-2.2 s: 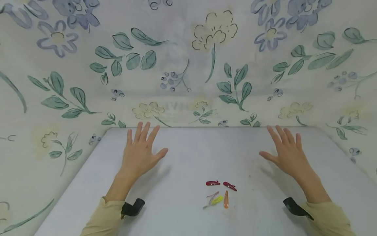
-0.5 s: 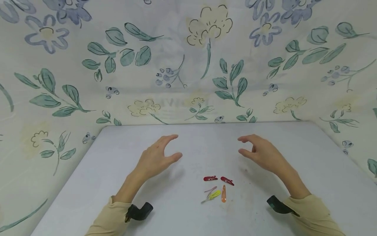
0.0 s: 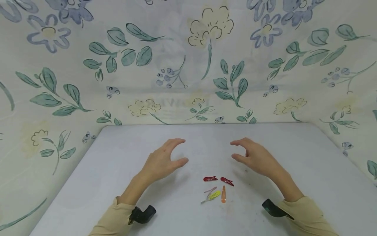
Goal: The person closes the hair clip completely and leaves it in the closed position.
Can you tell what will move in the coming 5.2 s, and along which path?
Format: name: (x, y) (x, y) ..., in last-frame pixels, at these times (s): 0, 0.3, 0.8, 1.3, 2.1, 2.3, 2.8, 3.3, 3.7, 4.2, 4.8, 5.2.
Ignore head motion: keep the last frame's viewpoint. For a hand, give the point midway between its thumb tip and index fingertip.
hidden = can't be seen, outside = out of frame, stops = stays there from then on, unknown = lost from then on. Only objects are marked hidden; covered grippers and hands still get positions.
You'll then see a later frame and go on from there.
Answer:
dark red snap hair clip: (210, 179) (210, 179) (210, 179) (210, 179) (210, 179) (210, 179) (210, 179) (210, 180) (210, 181) (210, 181) (210, 173) (209, 166)
left hand: (176, 149) (179, 151) (185, 157) (191, 167) (196, 176) (196, 177) (196, 177) (196, 179) (196, 179) (196, 180) (196, 173) (195, 165)
right hand: (221, 150) (219, 152) (213, 158) (207, 166) (205, 174) (205, 176) (204, 179) (204, 180) (204, 181) (204, 181) (202, 174) (202, 167)

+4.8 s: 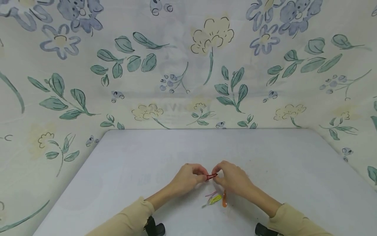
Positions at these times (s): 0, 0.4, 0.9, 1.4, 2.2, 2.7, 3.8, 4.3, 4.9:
dark red snap hair clip: (211, 176) (211, 169) (209, 161) (207, 155) (206, 153) (206, 153) (205, 150) (203, 150) (199, 141)
left hand: (197, 176) (197, 168) (194, 160) (194, 155) (194, 152) (193, 152) (192, 151) (190, 151) (186, 141)
right hand: (204, 177) (203, 170) (202, 163) (202, 155) (200, 153) (200, 153) (200, 151) (198, 150) (194, 142)

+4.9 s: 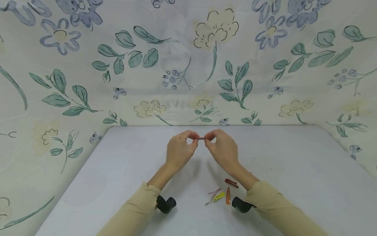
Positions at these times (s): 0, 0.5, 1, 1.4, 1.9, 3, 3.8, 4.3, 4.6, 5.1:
dark red snap hair clip: (201, 138) (199, 136) (196, 145) (195, 150) (194, 153) stops
left hand: (188, 138) (186, 136) (182, 144) (183, 150) (183, 152) (184, 146) (191, 151) (204, 160) (212, 165) (216, 175)
right hand: (197, 139) (194, 137) (191, 145) (190, 150) (190, 152) (191, 147) (204, 148) (219, 155) (225, 161) (226, 177)

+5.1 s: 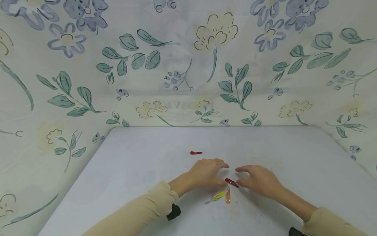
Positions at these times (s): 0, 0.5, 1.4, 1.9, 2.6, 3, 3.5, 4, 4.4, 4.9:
dark red snap hair clip: (232, 183) (232, 183) (230, 183) (230, 184) (232, 185) (232, 182) (228, 165) (223, 156) (218, 153) (213, 147)
left hand: (217, 175) (218, 179) (217, 183) (216, 182) (216, 183) (215, 181) (213, 164) (208, 155) (204, 151) (199, 146)
right hand: (226, 177) (225, 182) (222, 185) (223, 184) (224, 186) (224, 184) (221, 166) (217, 157) (213, 153) (208, 147)

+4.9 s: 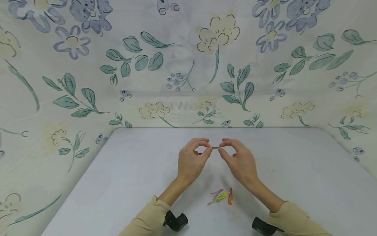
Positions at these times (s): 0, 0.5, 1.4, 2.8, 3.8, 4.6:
left hand: (201, 146) (199, 145) (197, 149) (196, 149) (200, 155) (204, 148)

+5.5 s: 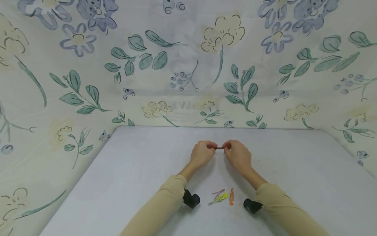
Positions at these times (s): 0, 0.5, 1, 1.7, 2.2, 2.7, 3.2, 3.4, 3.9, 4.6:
left hand: (206, 148) (206, 149) (206, 150) (206, 150) (203, 145) (203, 149) (204, 161) (206, 168) (215, 185) (217, 190)
right hand: (215, 148) (214, 149) (213, 151) (213, 152) (211, 146) (214, 147) (212, 165) (213, 172) (220, 188) (221, 191)

